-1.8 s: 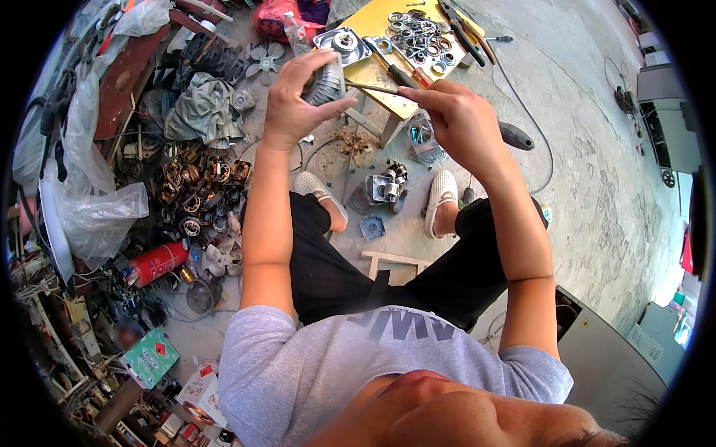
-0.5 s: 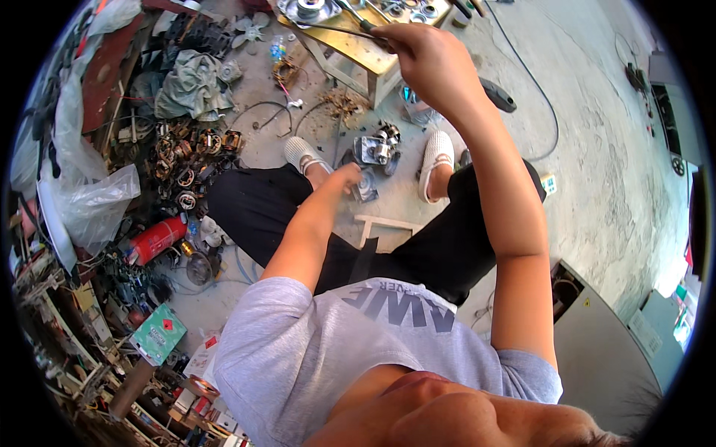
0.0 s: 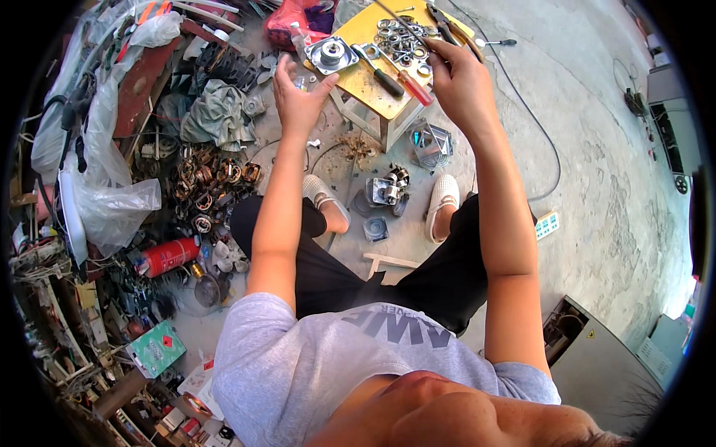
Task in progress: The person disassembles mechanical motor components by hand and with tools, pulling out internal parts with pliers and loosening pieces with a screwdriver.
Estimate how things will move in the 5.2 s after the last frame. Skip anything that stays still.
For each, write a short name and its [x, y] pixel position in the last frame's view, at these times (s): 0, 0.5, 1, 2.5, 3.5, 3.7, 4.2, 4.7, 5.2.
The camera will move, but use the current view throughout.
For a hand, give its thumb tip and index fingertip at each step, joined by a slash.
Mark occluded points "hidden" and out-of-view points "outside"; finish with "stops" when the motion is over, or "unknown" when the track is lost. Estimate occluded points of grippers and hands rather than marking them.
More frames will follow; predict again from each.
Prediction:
finned metal motor end cover: [331, 55] [331, 55] [280, 72] hidden [330, 100] [346, 121] [346, 160] [367, 211] [377, 241]
long screwdriver with black handle: [431, 51] [427, 75] [360, 63] [358, 78] stops
cylindrical motor rotor with shaft: [331, 49] [333, 49] hidden hidden [338, 103] [353, 120] [361, 160] [379, 197] [397, 235]
left hand: [336, 78]/[291, 59] [345, 71]/[311, 44] [254, 69]/[282, 55] [402, 259]/[410, 241] [320, 106]/[350, 79] [362, 166]/[355, 88] [358, 190]/[358, 131] [374, 239]/[385, 180] [384, 264]/[390, 205]
right hand: [433, 56]/[429, 40] [419, 59]/[416, 42] [357, 72]/[352, 64] [232, 289]/[219, 272] [366, 93]/[366, 92] [350, 135]/[350, 128] [360, 177]/[366, 158] [372, 211]/[374, 228] [391, 259]/[399, 224]

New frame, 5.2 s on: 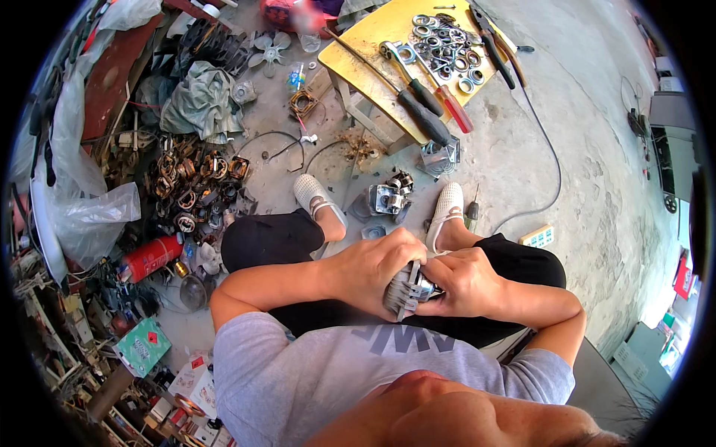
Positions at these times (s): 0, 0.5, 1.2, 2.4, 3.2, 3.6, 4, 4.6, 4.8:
finned metal motor end cover: [403, 289] [344, 180] [338, 126] [285, 73] [229, 91] [246, 88] [268, 85] [263, 94] [266, 95]
long screwdriver with black handle: [394, 89] [394, 89] [394, 89] [389, 92] [363, 146] [365, 177] [369, 182] [364, 184] [352, 189]
cylindrical motor rotor with shaft: [426, 287] [469, 211] [403, 227] [390, 238] stops
left hand: [406, 310]/[422, 256] [370, 212]/[339, 136] [288, 93]/[351, 90] [234, 72]/[285, 46] [181, 93]/[221, 54] unknown
right hand: [415, 306]/[425, 271] [452, 228]/[457, 202] [396, 235]/[407, 224] [433, 113]/[432, 104] [404, 170]/[389, 128] [410, 196]/[388, 160] [419, 194]/[388, 164] [412, 190]/[381, 163] [392, 204]/[371, 166]

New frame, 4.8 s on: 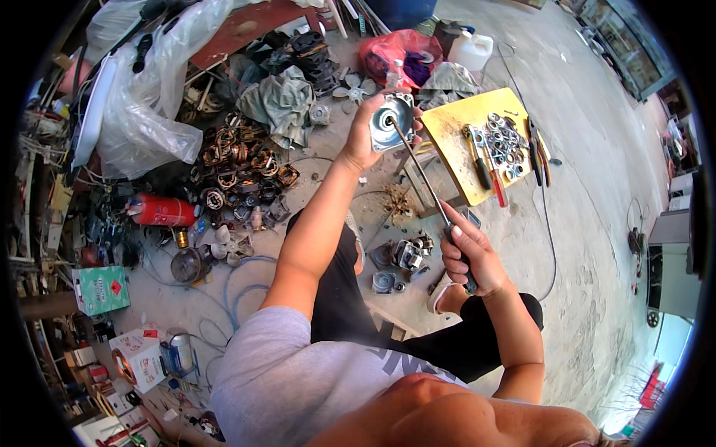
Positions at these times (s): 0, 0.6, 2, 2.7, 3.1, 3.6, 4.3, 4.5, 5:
finned metal motor end cover: [392, 122] [387, 122] [480, 160] [474, 143] [443, 132] [426, 127] [430, 137] stops
long screwdriver with black handle: [439, 207] [424, 204] [531, 216] [559, 184] [500, 175] [492, 189] [490, 193] [489, 183] [494, 192]
left hand: [376, 92]/[407, 92] [373, 93]/[401, 97] [473, 123]/[503, 152] [460, 103]/[491, 128] [425, 94]/[460, 114] [407, 93]/[438, 107] [417, 101]/[444, 118] stops
right hand: [453, 230]/[441, 203] [429, 230]/[429, 199] [533, 236]/[534, 218] [548, 203]/[549, 178] [504, 190]/[498, 168] [498, 201]/[490, 181] [493, 202]/[485, 183] [495, 196]/[488, 175] [498, 202]/[489, 185]

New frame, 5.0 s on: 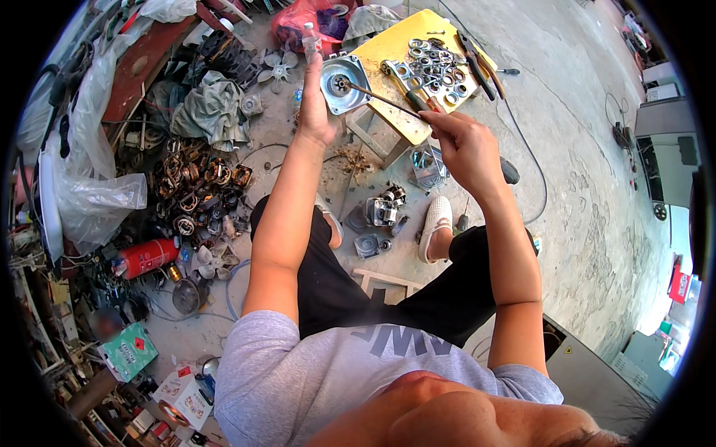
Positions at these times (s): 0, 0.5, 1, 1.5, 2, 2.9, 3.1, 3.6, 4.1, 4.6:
finned metal motor end cover: [342, 85] [346, 85] [352, 89] [383, 118] [365, 105] [373, 110] [374, 110] [367, 105] [363, 101] [335, 87]
long screwdriver with black handle: [433, 124] [425, 128] [423, 114] [402, 110] [453, 93] [400, 96] [396, 97] [454, 80] [454, 64] [420, 121]
left hand: [313, 55]/[352, 61] [318, 57]/[353, 62] [322, 58]/[364, 69] [368, 72]/[404, 90] [338, 68]/[379, 79] [353, 71]/[392, 89] [355, 71]/[392, 89] [341, 71]/[374, 81] [335, 67]/[371, 77] [297, 60]/[340, 59]
right hand: [442, 133]/[425, 118] [434, 138]/[417, 121] [428, 120]/[419, 109] [393, 116]/[397, 102] [412, 97]/[413, 104] [381, 117]/[383, 107] [379, 117]/[380, 107] [440, 94]/[445, 90] [447, 72]/[447, 67] [418, 125]/[394, 104]

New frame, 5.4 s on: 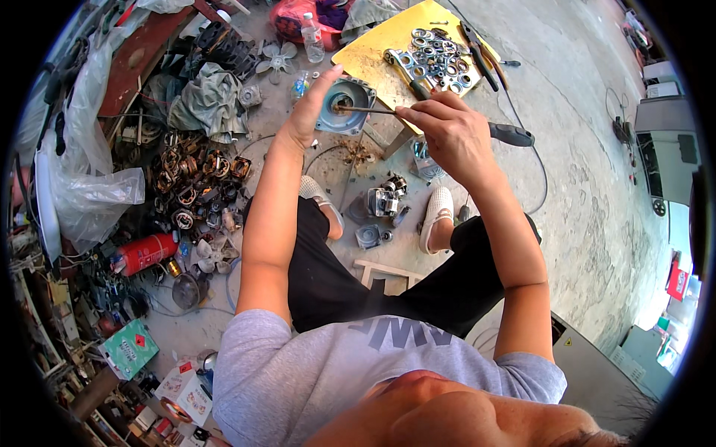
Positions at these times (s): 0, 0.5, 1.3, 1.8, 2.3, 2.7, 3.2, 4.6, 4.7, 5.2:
finned metal motor end cover: [343, 106] [341, 92] [343, 73] [346, 85] [334, 82] [339, 84] [348, 90] [370, 235] stops
long screwdriver with black handle: [431, 117] [439, 104] [425, 117] [448, 113] [429, 120] [438, 110] [460, 119] [464, 121] [434, 119] [361, 76]
left hand: [332, 65]/[365, 83] [323, 56]/[357, 75] [330, 72]/[348, 57] [321, 56]/[351, 54] [299, 58]/[332, 49] [318, 62]/[339, 53] [369, 97]/[347, 63] [440, 193]/[445, 194] [441, 187]/[449, 185] [381, 97]/[373, 115]
right hand: [427, 125]/[405, 110] [426, 111]/[409, 92] [427, 121]/[413, 112] [433, 115]/[416, 98] [418, 117]/[406, 105] [426, 116]/[410, 102] [451, 112]/[436, 100] [454, 89]/[447, 70] [425, 96]/[420, 72] [442, 93]/[447, 89]

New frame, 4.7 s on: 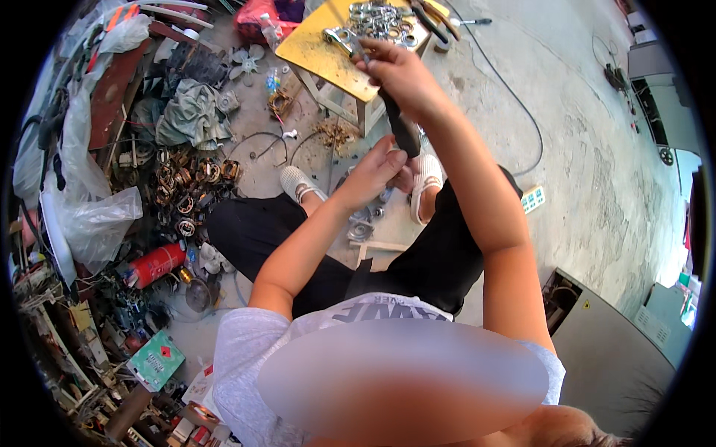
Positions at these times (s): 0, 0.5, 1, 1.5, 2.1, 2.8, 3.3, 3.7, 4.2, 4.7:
long screwdriver with black handle: [378, 83] [302, 61] [308, 58] [307, 56] [309, 46] [314, 52] stops
screwdriver with red handle: hidden [383, 54] [394, 57] [368, 51] [335, 47] [327, 61] [331, 73] [339, 69] [349, 67] [345, 64]
short tool with black and green handle: [357, 55] [357, 55] [357, 55] [354, 55] [321, 41] [323, 48] [330, 56] stops
left hand: [395, 148]/[410, 146] [326, 75]/[326, 94] [336, 67]/[312, 79] [336, 68]/[308, 57] [328, 67]/[309, 52] [312, 61]/[311, 52] [326, 57]/[307, 48] [335, 60]/[317, 55] [343, 54]/[321, 48] [339, 45]/[321, 43]
right hand: [361, 63]/[356, 42] [385, 57]/[393, 53] [395, 67]/[409, 59] [373, 61]/[384, 53] [337, 59]/[349, 56] [328, 72]/[336, 58] [363, 44]/[369, 31] [360, 39]/[367, 26] [356, 41]/[353, 22] [365, 34]/[376, 26]

